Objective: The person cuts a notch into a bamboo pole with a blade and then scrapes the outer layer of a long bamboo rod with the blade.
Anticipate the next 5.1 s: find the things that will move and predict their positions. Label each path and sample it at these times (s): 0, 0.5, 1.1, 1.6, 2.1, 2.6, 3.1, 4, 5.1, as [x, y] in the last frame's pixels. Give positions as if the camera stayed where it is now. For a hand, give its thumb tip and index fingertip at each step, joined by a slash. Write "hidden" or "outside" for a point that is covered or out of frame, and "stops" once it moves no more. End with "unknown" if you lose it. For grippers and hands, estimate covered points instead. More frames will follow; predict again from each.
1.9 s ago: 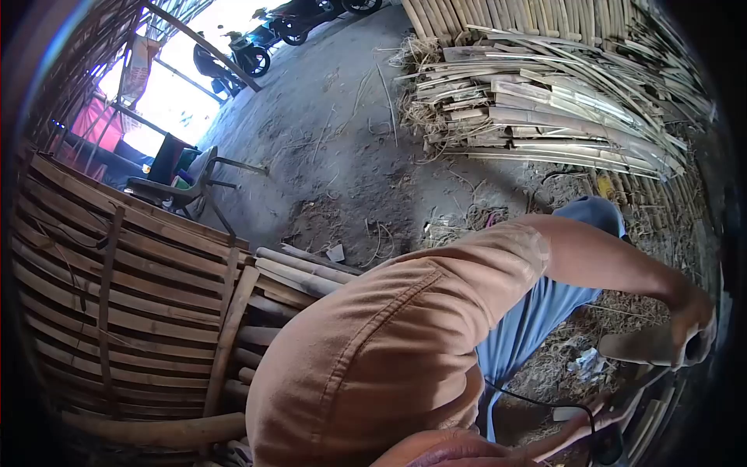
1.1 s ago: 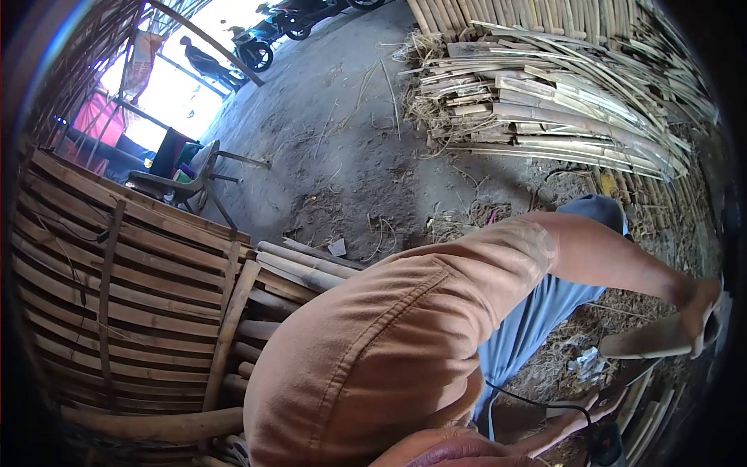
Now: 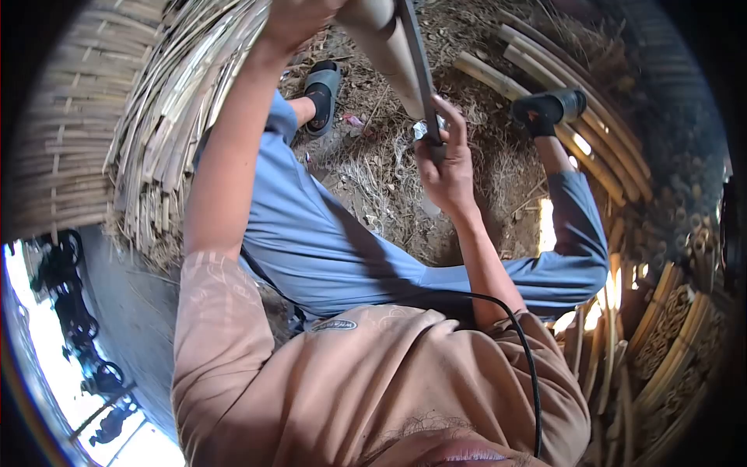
thick hollow bamboo pole: [390, 53] [393, 51] [406, 60] [419, 62] [408, 58] [405, 57] [411, 63] [447, 63] [463, 70]
long metal machete blade: [420, 64] [408, 65] [437, 103] [443, 114] [442, 108] [427, 80] [435, 92] [463, 75] [465, 60]
left hand: outside outside [340, 13]/outside [356, 9]/outside outside outside outside outside [422, 16]/outside
right hand: [423, 153]/[437, 104] [422, 163]/[427, 116] [435, 164]/[442, 127] [434, 168]/[446, 134] [430, 169]/[441, 133] [425, 155]/[437, 110] [431, 161]/[443, 121] [442, 148]/[460, 107] [445, 155]/[463, 110]

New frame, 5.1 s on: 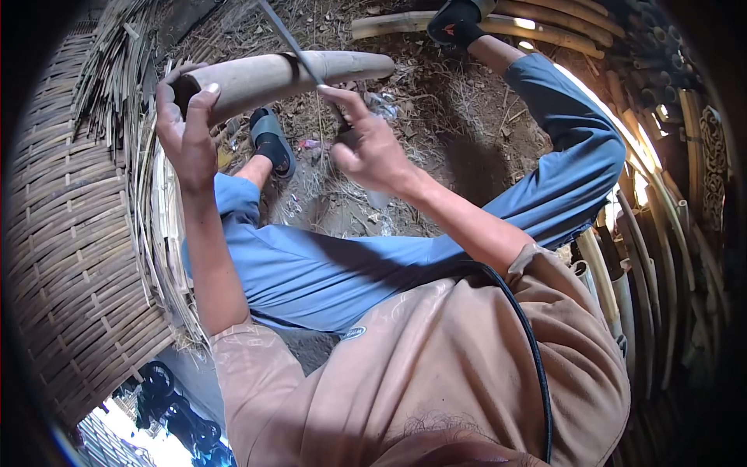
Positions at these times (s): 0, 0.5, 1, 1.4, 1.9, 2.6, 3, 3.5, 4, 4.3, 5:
thick hollow bamboo pole: [286, 74] [280, 77] [276, 81] [272, 82] [271, 86] [257, 94] [251, 123] [263, 122] [280, 109] [287, 105] [279, 110]
long metal machete blade: [299, 54] [299, 58] [308, 57] [262, 64] [298, 59] [326, 60] [336, 73] [347, 58] [352, 50] [361, 47] [317, 38]
left hand: [207, 80]/[201, 65] [208, 90]/[199, 72] [210, 93]/[197, 80] [205, 94]/[194, 88] [215, 96]/[199, 84] [207, 88]/[201, 81] [229, 97]/[208, 96] [244, 84]/[217, 80] [261, 62]/[226, 51] [265, 47]/[237, 40] [238, 49]/[221, 53]
right hand: [351, 143]/[335, 93] [350, 144]/[335, 96] [350, 138]/[338, 89] [331, 139]/[303, 87] [346, 137]/[329, 88] [354, 119]/[356, 108] [356, 108]/[346, 102] [361, 90]/[367, 80] [367, 78]/[375, 71] [375, 79]/[381, 74] [341, 90]/[342, 82]

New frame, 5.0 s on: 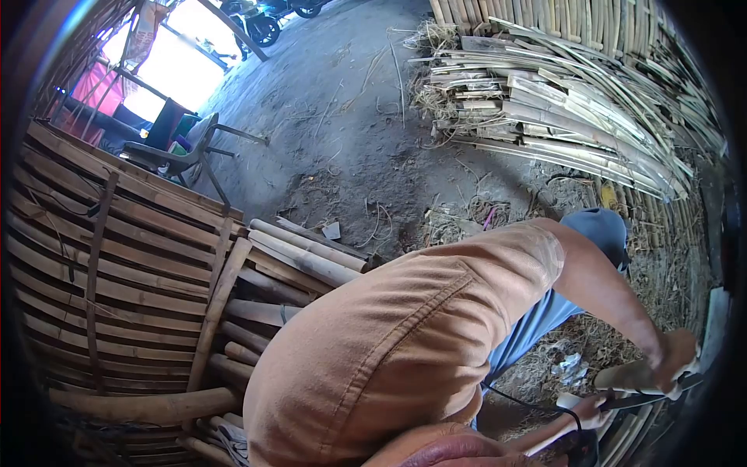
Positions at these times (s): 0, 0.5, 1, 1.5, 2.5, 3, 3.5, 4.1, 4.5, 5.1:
thick hollow bamboo pole: [633, 377] [636, 369] [635, 378] [657, 362] [639, 390] [635, 393] [633, 401] stops
long metal machete blade: [642, 399] [645, 390] [641, 399] [635, 394] [625, 385] [633, 382] [634, 381] [638, 377] [642, 371] [639, 381]
left hand: [670, 394]/[680, 372] [678, 374]/[684, 354] [672, 387]/[683, 366] [687, 340]/[686, 322] [651, 363]/[668, 344] [645, 359]/[664, 353] [641, 368]/[661, 366] [641, 367]/[660, 372] stops
right hand: [609, 393]/[612, 391] [608, 389]/[607, 387] [610, 397]/[612, 394] [559, 403]/[565, 407] [589, 387]/[589, 385] [596, 382]/[592, 381] [593, 386]/[590, 384] [588, 389]/[584, 389] [593, 385]/[589, 384] [599, 383]/[596, 383]

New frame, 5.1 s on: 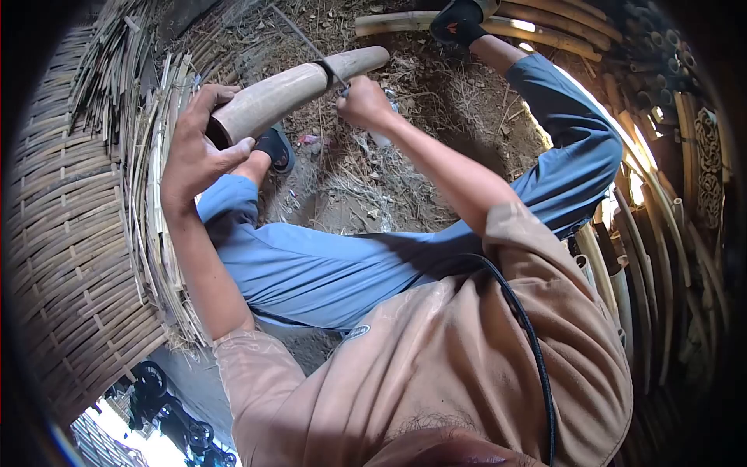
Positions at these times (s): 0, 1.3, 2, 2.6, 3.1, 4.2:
thick hollow bamboo pole: [299, 84] [308, 88] [315, 89] [330, 86] [329, 92] [321, 84]
long metal machete blade: [315, 50] [332, 47] [319, 63] [336, 53] [333, 62] [313, 70]
left hand: [245, 140]/[236, 95] [259, 147]/[255, 102] [269, 154]/[268, 114] [284, 158]/[291, 129] [287, 164]/[300, 134] [291, 137]/[266, 103]
right hand: [344, 105]/[351, 103] [357, 98]/[364, 96] [361, 116]/[368, 115] [374, 102]/[382, 103] [382, 116]/[393, 119] [367, 126]/[374, 130]

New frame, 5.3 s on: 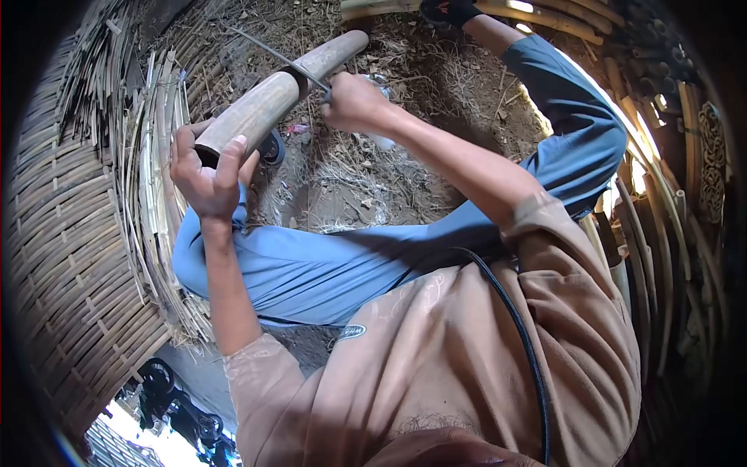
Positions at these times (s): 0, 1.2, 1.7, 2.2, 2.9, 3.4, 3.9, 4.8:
thick hollow bamboo pole: [284, 88] [276, 87] [275, 90] [283, 91] [277, 94] [285, 85] [277, 84] [304, 105]
long metal machete blade: [284, 58] [293, 61] [295, 61] [299, 52] [287, 63] [324, 52] [357, 43] [291, 75]
left hand: [236, 136]/[213, 125] [235, 128]/[211, 127] [225, 118]/[212, 124] [231, 128]/[209, 135] [244, 132]/[219, 124] [241, 137]/[219, 124] [237, 139]/[201, 123] [270, 178]/[241, 161]
right hand: [334, 108]/[342, 108] [335, 112]/[347, 114] [327, 118]/[339, 115] [333, 106]/[342, 106] [341, 105]/[354, 106] [358, 91]/[366, 89] [386, 79]/[393, 76] [361, 118]/[357, 118]

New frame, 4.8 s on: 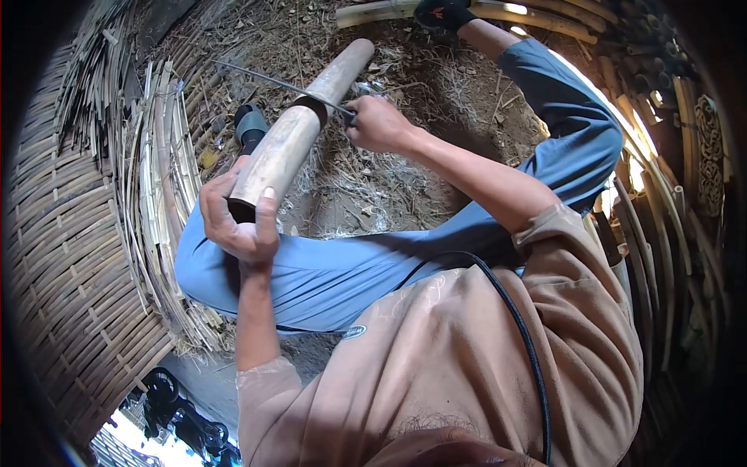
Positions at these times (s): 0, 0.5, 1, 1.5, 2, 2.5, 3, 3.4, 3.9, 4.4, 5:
thick hollow bamboo pole: [303, 119] [313, 122] [294, 129] [291, 132] [288, 130] [288, 127] [297, 122] [296, 122] [276, 127] [244, 148] [253, 158]
long metal machete blade: [289, 86] [303, 82] [291, 92] [297, 99] [288, 95] [285, 85] [296, 69] [309, 70] [279, 84] [301, 82] [322, 85]
left hand: [272, 192]/[243, 175] [290, 200]/[259, 183] [273, 194]/[244, 180] [270, 194]/[245, 181] [254, 186]/[237, 175] [240, 186]/[230, 183] [253, 184]/[236, 179] [252, 183]/[235, 175] [225, 177]/[213, 173] [257, 171]/[205, 162] [266, 178]/[226, 163]
right hand: [359, 128]/[356, 128] [360, 123]/[364, 123] [354, 135]/[357, 133] [361, 142]/[365, 144] [352, 144]/[352, 142] [336, 139]/[340, 137] [338, 121]/[346, 117] [344, 114]/[348, 116] [333, 129]/[337, 123] [355, 132]/[351, 117] [365, 129]/[369, 126]

